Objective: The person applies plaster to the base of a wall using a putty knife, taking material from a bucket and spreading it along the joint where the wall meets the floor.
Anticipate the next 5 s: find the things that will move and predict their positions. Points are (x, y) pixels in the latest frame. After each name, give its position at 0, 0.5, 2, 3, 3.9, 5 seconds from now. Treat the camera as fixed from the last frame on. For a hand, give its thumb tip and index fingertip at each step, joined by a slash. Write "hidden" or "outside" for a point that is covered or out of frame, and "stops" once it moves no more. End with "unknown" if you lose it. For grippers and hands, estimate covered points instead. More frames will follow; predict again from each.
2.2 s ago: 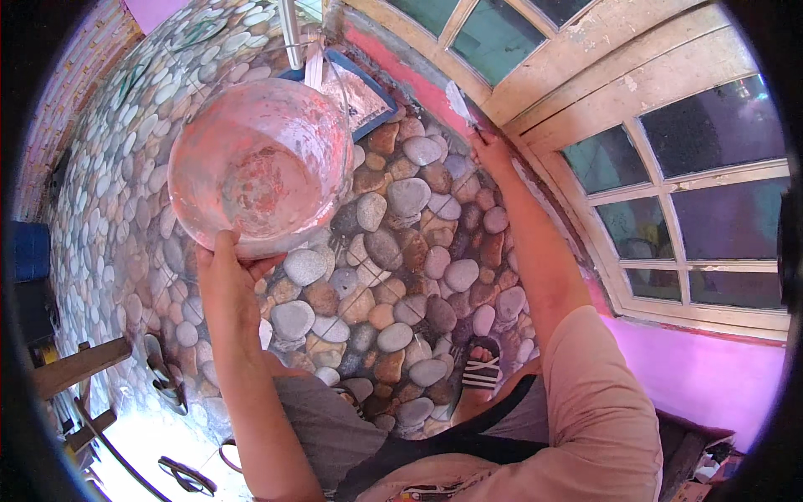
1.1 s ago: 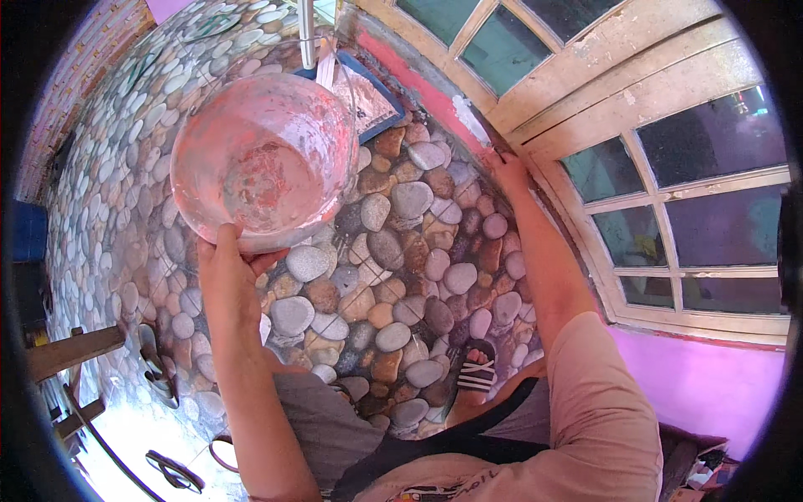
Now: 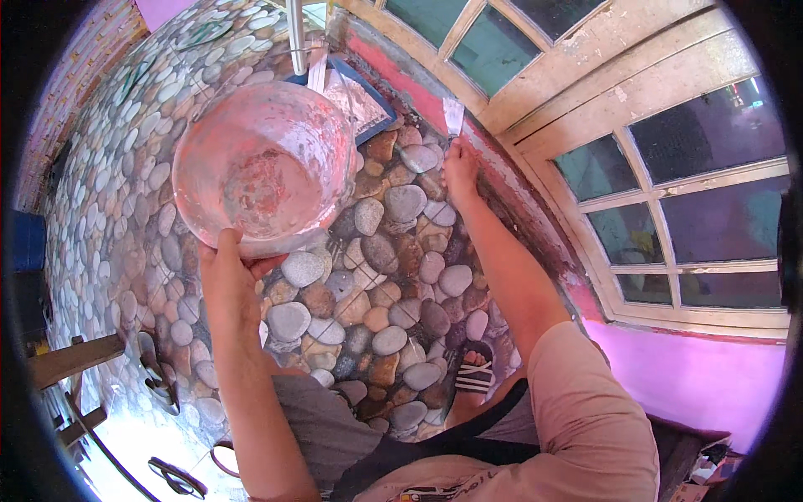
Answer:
pink plastic plaster bucket: (263, 168) (240, 178) (246, 175) (241, 180) (241, 182) (246, 176)
putty knife with black handle: (454, 128) (436, 135) (444, 125) (441, 137) stops
right hand: (443, 143)/(434, 157) (437, 144)/(432, 160) (441, 131)/(432, 147) (440, 148)/(439, 161) (441, 152)/(444, 162) (442, 153)/(453, 145)

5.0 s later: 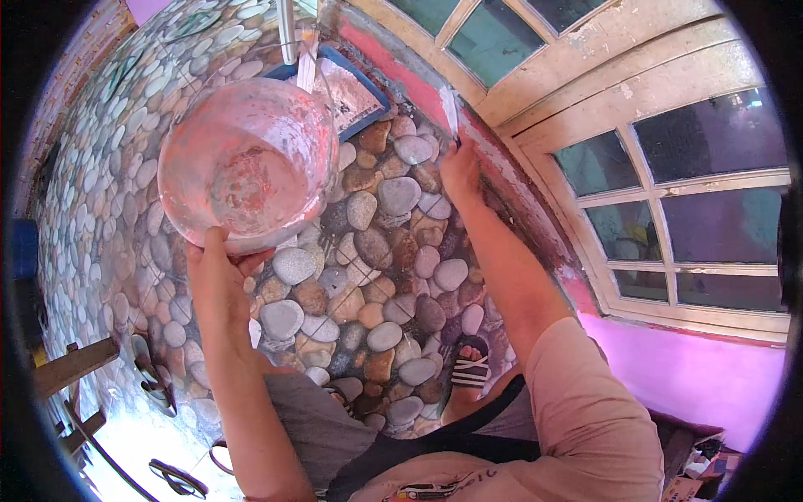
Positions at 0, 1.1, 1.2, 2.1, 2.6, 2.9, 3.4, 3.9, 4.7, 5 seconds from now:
pink plastic plaster bucket: (247, 166) (252, 150) (255, 146) (208, 164) (164, 155) (171, 138) (205, 114) (210, 154) (215, 165) (215, 162)
putty knife with black handle: (453, 123) (468, 132) (478, 117) (239, 125) (226, 77) (213, 92) (221, 119) (229, 170) (224, 181) (224, 187)
left hand: (220, 227)/(225, 216) (234, 204)/(232, 195) (240, 198)/(235, 195) (183, 221)/(180, 210) (115, 210)/(116, 198) (132, 193)/(126, 179) (166, 171)/(154, 158) (185, 210)/(172, 206) (193, 219)/(177, 211) (193, 218)/(176, 210)
right hand: (451, 141)/(463, 134) (470, 148)/(479, 143) (484, 129)/(493, 125) (277, 139)/(287, 117) (265, 88)/(265, 69) (247, 81)/(248, 73) (237, 124)/(244, 125) (235, 165)/(241, 161) (235, 184)/(234, 177) (234, 187)/(235, 181)

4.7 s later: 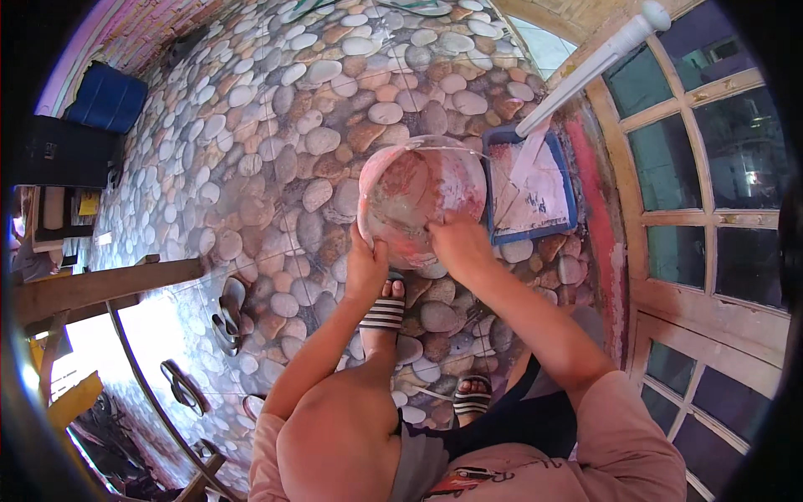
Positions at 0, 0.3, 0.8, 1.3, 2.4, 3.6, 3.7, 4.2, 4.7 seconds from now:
pink plastic plaster bucket: (422, 203) (424, 202) (419, 197) (421, 198) (422, 198) (419, 198) (418, 199) (414, 194) (399, 189)
putty knife with black handle: (425, 226) (423, 231) (427, 217) (428, 219) (427, 211) (419, 224) (422, 218) (437, 215) (565, 253)
left hand: (378, 241)/(359, 219) (379, 241)/(359, 218) (377, 238)/(358, 218) (381, 237)/(361, 215) (382, 236)/(362, 215) (384, 236)/(367, 215) (383, 237)/(365, 214) (376, 233)/(359, 213) (359, 230)/(348, 213)
right hand: (437, 238)/(436, 228) (434, 240)/(434, 231) (437, 232)/(437, 225) (439, 226)/(440, 225) (435, 214)/(439, 212) (429, 224)/(436, 222) (434, 218)/(438, 215) (468, 221)/(461, 227) (600, 277)/(583, 277)

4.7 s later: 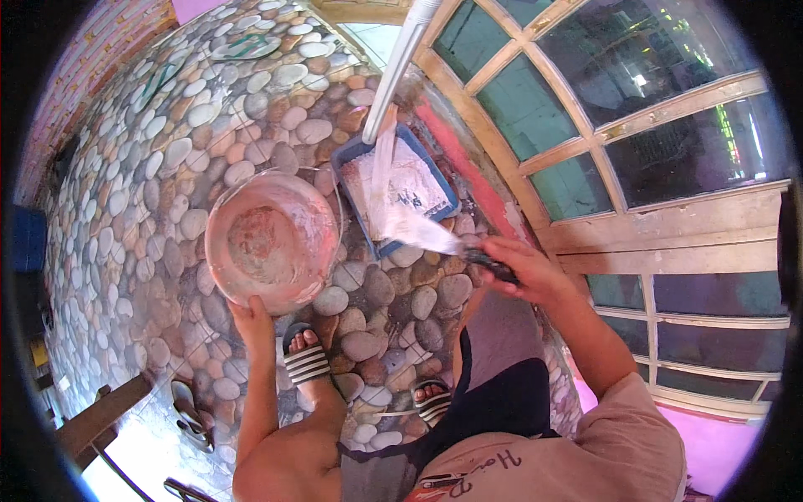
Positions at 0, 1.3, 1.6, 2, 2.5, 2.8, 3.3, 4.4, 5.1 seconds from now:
pink plastic plaster bucket: (272, 242) (274, 243) (272, 243) (275, 241) (276, 242) (275, 243) (275, 242) (275, 242) (249, 238)
putty knife with black handle: (442, 242) (495, 183) (496, 189) (489, 178) (488, 183) (498, 199) (495, 198) (490, 208) (490, 190)
left hand: (251, 296)/(237, 283) (250, 300)/(241, 291) (248, 298)/(239, 289) (250, 297)/(240, 286) (251, 299)/(242, 288) (249, 299)/(238, 289) (250, 298)/(238, 288) (249, 299)/(239, 290) (230, 291)/(229, 278)
right hand: (488, 249)/(471, 256) (504, 210)/(512, 194) (503, 216)/(511, 201) (496, 208)/(502, 192) (497, 212)/(501, 195) (505, 223)/(510, 212) (498, 217)/(505, 209) (496, 230)/(502, 222) (497, 216)/(502, 209)

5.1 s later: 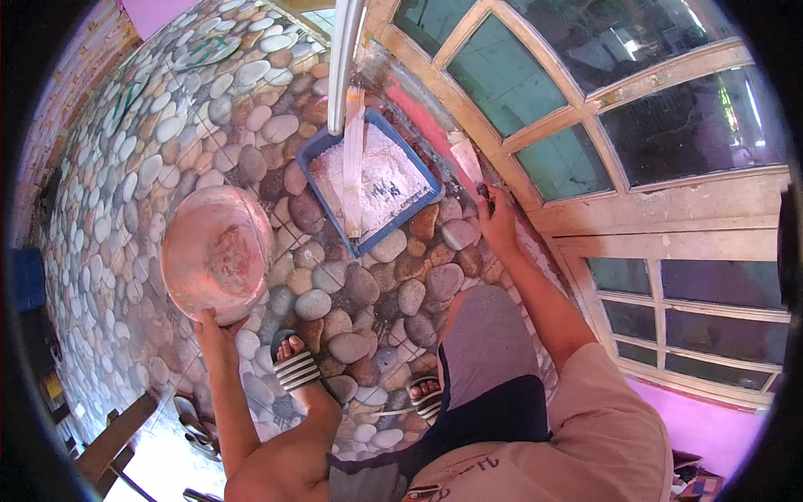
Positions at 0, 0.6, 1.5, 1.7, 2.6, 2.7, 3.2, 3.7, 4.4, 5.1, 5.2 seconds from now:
pink plastic plaster bucket: (217, 255) (219, 260) (219, 260) (219, 260) (219, 260) (219, 260) (223, 255) (225, 228) (261, 196) (378, 224) (389, 233)
putty knife with black handle: (473, 173) (492, 205) (473, 183) (468, 164) (460, 216) (441, 207) (379, 201) (363, 194) (390, 161) (414, 239) (414, 249)
blue long-handled dustpan with debris: (370, 179) (370, 179) (339, 155) (338, 155) (336, 149) stops
left hand: (209, 308)/(209, 294) (162, 252)/(138, 238) (289, 28)/(267, 28) (286, 24)/(263, 28) (147, 266)/(152, 264) (154, 266)/(156, 262) (164, 269)/(159, 268) (160, 256)/(155, 253) (183, 221)/(178, 226) (329, 213)/(304, 208) (344, 222)/(321, 214)
right hand: (482, 201)/(488, 193) (499, 230)/(504, 218) (487, 212)/(492, 195) (479, 196)/(485, 180) (479, 238)/(482, 229) (460, 232)/(462, 225) (391, 217)/(396, 208) (375, 211)/(378, 205) (410, 188)/(410, 179) (441, 263)/(441, 244) (430, 265)/(432, 251)

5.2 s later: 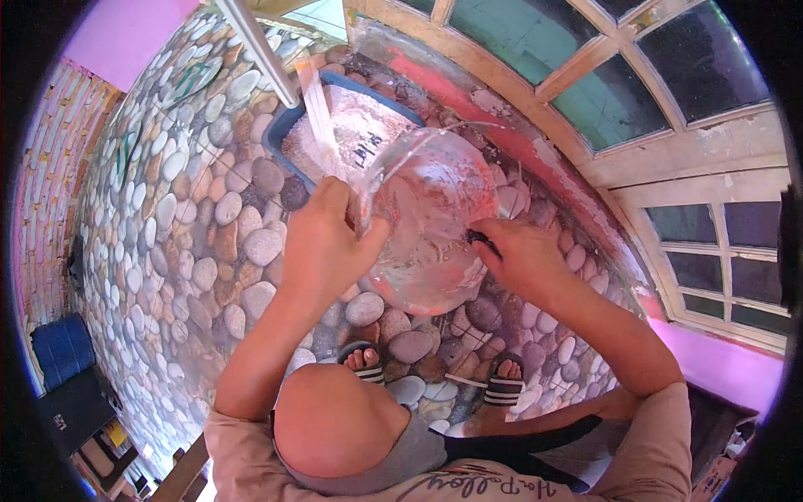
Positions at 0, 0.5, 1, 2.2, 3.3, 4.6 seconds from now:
pink plastic plaster bucket: (429, 221) (437, 232) (445, 232) (453, 231) stops
putty knife with black handle: (462, 232) (456, 247) (461, 230) (458, 244) (465, 246) (453, 248)
left hand: (373, 220)/(343, 217) (392, 232)/(375, 220) (407, 229)/(403, 188) (410, 231)/(410, 189) (419, 231)/(420, 188) (409, 233)/(407, 196)
right hand: (483, 247)/(483, 230) (464, 249)/(468, 241) (473, 244)/(471, 233) (476, 263)/(467, 239) (483, 259)/(478, 242) (467, 270)/(461, 252)

